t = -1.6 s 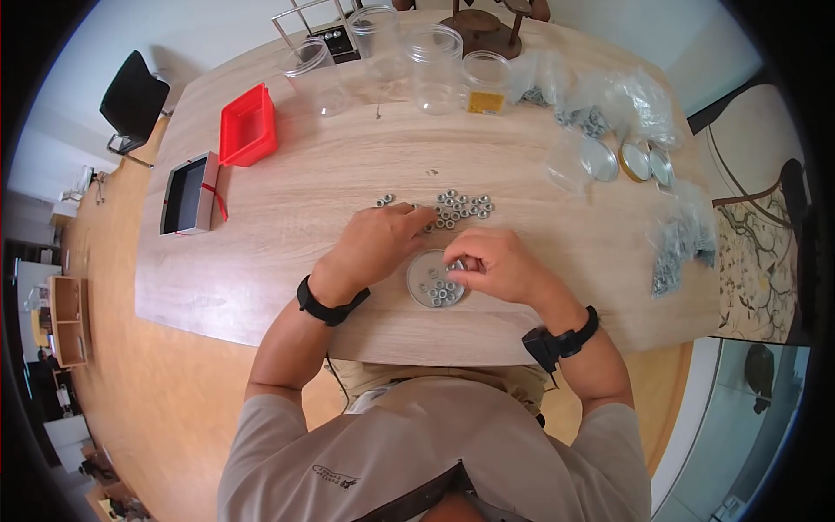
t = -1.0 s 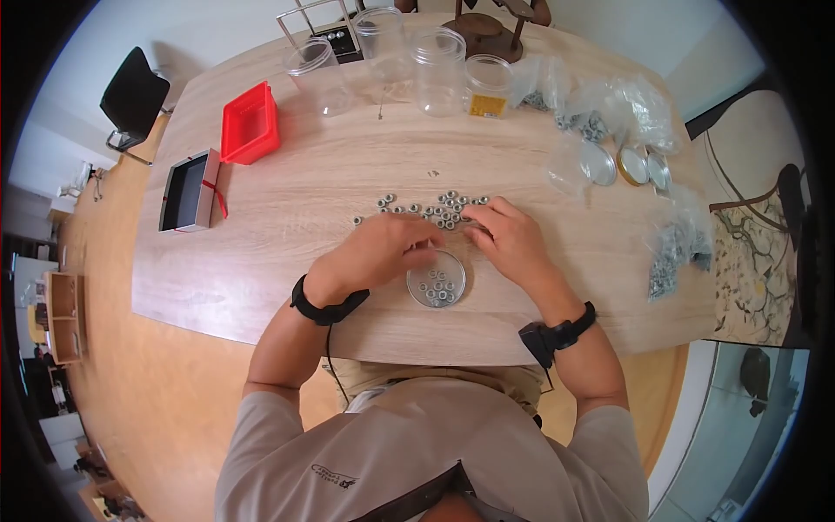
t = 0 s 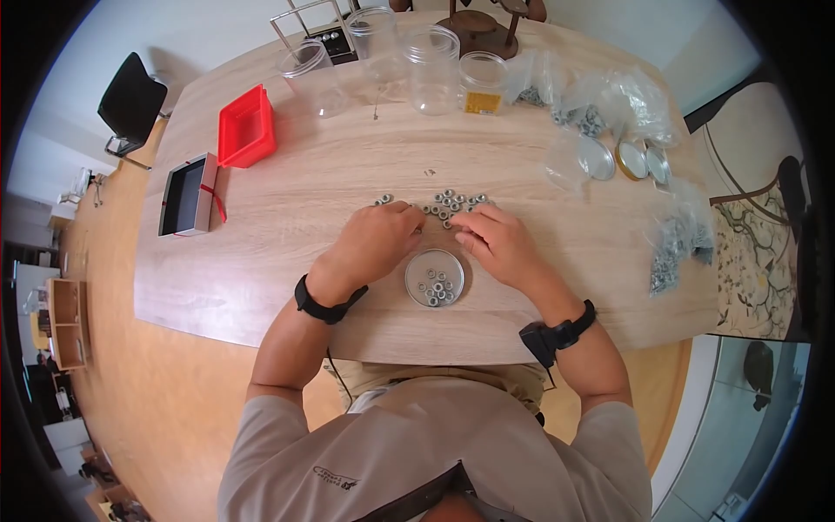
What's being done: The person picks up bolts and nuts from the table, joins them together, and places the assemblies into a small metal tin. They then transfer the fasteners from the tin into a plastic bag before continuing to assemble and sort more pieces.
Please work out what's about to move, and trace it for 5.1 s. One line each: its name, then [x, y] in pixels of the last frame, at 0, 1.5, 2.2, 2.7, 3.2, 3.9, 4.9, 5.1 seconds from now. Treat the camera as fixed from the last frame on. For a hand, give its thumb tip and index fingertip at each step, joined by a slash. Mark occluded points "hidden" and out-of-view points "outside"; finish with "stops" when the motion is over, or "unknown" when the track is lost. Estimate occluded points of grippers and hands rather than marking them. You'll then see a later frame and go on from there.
left hand: [416, 236]/[414, 225] [392, 237]/[390, 223] [390, 246]/[388, 236] [370, 229]/[361, 216] [390, 244]/[386, 236] [399, 228]/[391, 221] [407, 225]/[399, 214] [409, 222]/[398, 214]
right hand: [457, 240]/[453, 226] [480, 218]/[480, 205] [476, 219]/[480, 209] [465, 235]/[467, 225] [459, 231]/[458, 215] [450, 249]/[447, 242] [448, 250]/[448, 236] [474, 216]/[478, 202]

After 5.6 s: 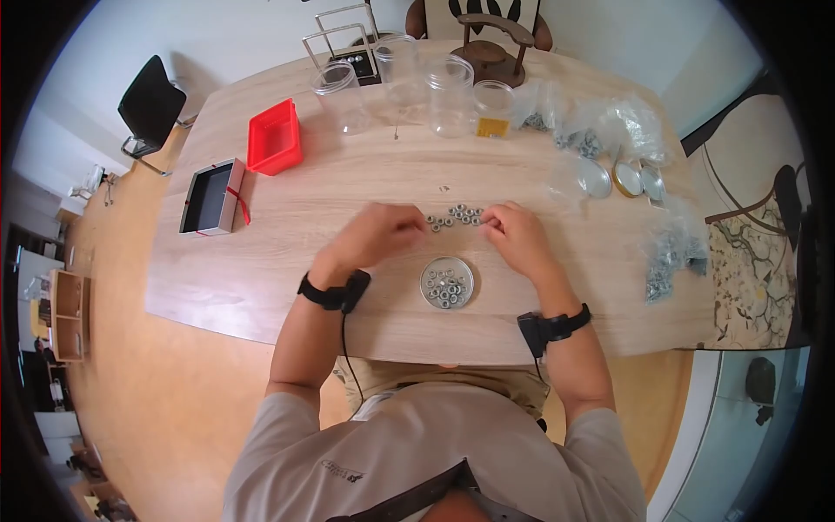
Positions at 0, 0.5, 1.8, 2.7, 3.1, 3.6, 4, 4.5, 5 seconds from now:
left hand: [419, 238]/[419, 231] [402, 236]/[401, 226] [429, 246]/[430, 238] [437, 240]/[427, 235] [431, 225]/[435, 210] [436, 228]/[434, 214] [423, 230]/[420, 224] [413, 238]/[406, 230] [401, 215]/[402, 208]
right hand: [480, 234]/[481, 226] [462, 238]/[459, 225] [484, 220]/[484, 209] [469, 228]/[468, 212] [467, 230]/[468, 220] [487, 217]/[486, 203] [484, 221]/[485, 214] [458, 244]/[455, 232] [459, 236]/[459, 226]

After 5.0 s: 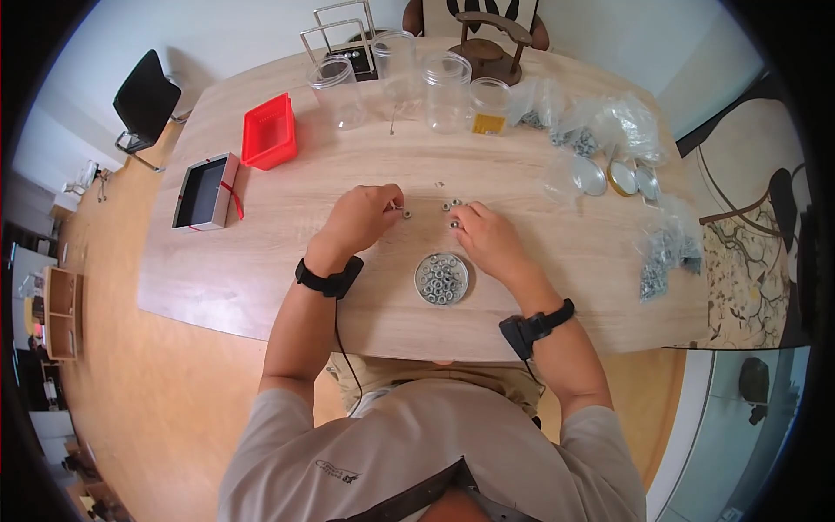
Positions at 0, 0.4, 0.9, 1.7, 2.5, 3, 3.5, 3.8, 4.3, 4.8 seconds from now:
small round metal tin: [442, 278] [442, 278] [442, 278] [442, 278] [442, 278] [442, 278] [442, 278] [442, 278] [442, 278] [463, 251]
small clear plastic bag: [564, 180] [564, 180] [564, 180] [564, 180] [564, 180] [564, 180] [564, 180] [564, 180] [568, 179] [500, 191]
silver hex nut: [446, 206] [446, 206] [446, 206] [446, 206] [446, 206] [446, 206] [445, 243] [445, 270] hidden hidden
silver hex nut: [457, 202] [457, 202] [457, 202] [457, 202] [457, 202] [465, 211] [449, 268] hidden hidden hidden
silver hex nut: [455, 223] [445, 268] hidden hidden hidden hidden hidden hidden hidden hidden
left hand: [396, 210]/[397, 203] [401, 216]/[400, 210] [419, 233]/[418, 226] [398, 215]/[396, 210] [399, 227]/[395, 218] [428, 234]/[427, 226] [442, 212]/[441, 204] [440, 272]/[440, 262] [414, 292]/[423, 276] [438, 270]/[441, 255]
right hand: [454, 232]/[454, 222] [450, 267]/[447, 259] [459, 224]/[455, 211] [463, 219]/[462, 204] [457, 241]/[453, 227] [464, 216]/[465, 207] [454, 271]/[455, 262] [513, 202]/[518, 191] [562, 203]/[564, 191] [498, 221]/[500, 208]

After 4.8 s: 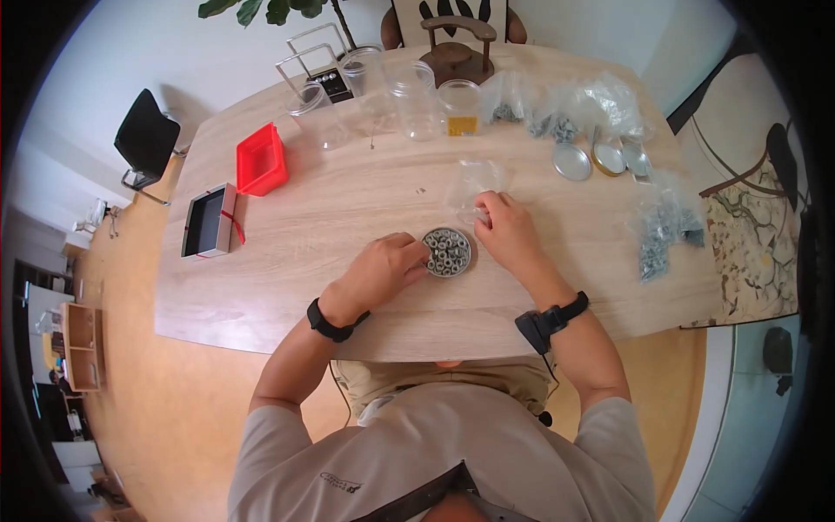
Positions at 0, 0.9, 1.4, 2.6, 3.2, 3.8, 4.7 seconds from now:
small round metal tin: [446, 252] [449, 218] [449, 218] [442, 212] [447, 204] [451, 195] [455, 197]
small clear plastic bag: [478, 189] [482, 185] [486, 184] [496, 198] stops
left hand: [422, 273]/[423, 258] [437, 243]/[434, 233] [433, 206]/[447, 198] [443, 196]/[444, 199] [451, 199]/[442, 183] [456, 198]/[447, 175] [456, 193]/[450, 171]
right hand: [479, 219]/[479, 205] [469, 213]/[469, 210] [472, 208]/[471, 206] [467, 220]/[472, 219] [463, 224]/[463, 222] stops

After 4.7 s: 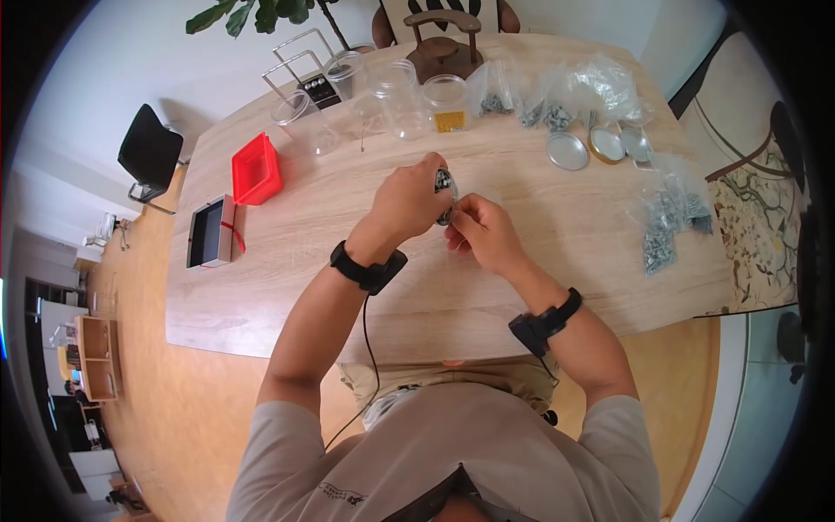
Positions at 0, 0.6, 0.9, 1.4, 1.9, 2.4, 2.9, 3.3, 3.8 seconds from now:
small clear plastic bag: [483, 200] [486, 200] [490, 201] [492, 204] [480, 206] [472, 208] stops
left hand: [442, 192]/[436, 170] [433, 177]/[432, 173] [429, 181]/[429, 181] [433, 189]/[432, 190] [448, 180]/[444, 182] [438, 168]/[429, 176] [443, 179]/[430, 182] [442, 186]/[434, 186] [441, 187]/[433, 188]
right hand: [454, 212]/[452, 219] [459, 211]/[459, 218] [459, 210]/[462, 218] [461, 216]/[462, 224] [475, 215]/[476, 218] [460, 212]/[458, 205] [465, 215]/[464, 205] [464, 218]/[465, 196] [464, 220]/[462, 194]

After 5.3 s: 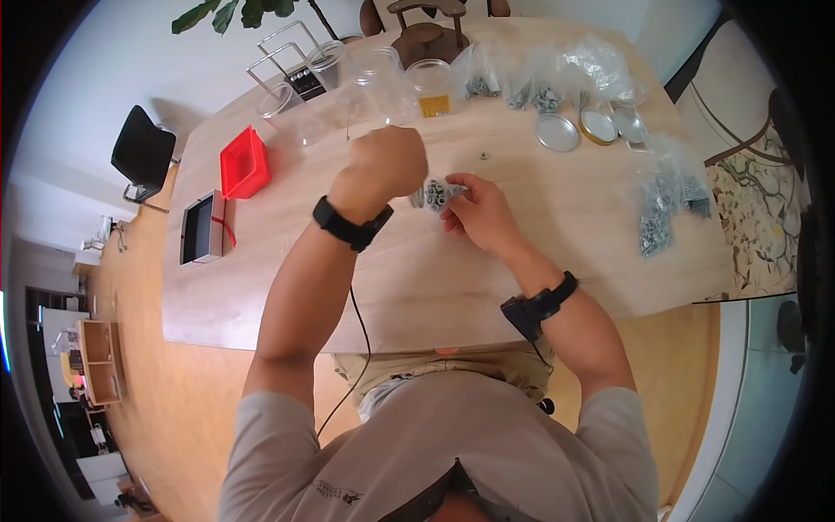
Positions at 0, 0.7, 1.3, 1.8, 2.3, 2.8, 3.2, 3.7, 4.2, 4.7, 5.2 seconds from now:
small round metal tin: [417, 193] hidden hidden [373, 187] stops
small clear plastic bag: [440, 194] [443, 196] [444, 196] [435, 251] [448, 234] [457, 229] [452, 196] [631, 215] stops
silver hex nut: [484, 155] [484, 155] [484, 155] [484, 155] [452, 167] hidden hidden hidden hidden hidden hidden
left hand: [406, 161]/[401, 163] [418, 174]/[416, 164] [421, 169]/[420, 184] [467, 169]/[477, 158] [444, 165]/[450, 155] [431, 211]/[434, 200] [424, 186]/[426, 167] [405, 244]/[407, 232] [198, 234]/[197, 219] [204, 224]/[203, 224] [291, 225]/[293, 216]
right hand: [452, 195]/[446, 179] [462, 191]/[451, 164] [454, 195]/[447, 176] [446, 260]/[447, 254] [449, 225]/[455, 222] [448, 201]/[443, 195] [460, 183]/[455, 187] [629, 194]/[632, 185] [559, 217]/[558, 194] [548, 216]/[550, 208] [695, 166]/[703, 162]

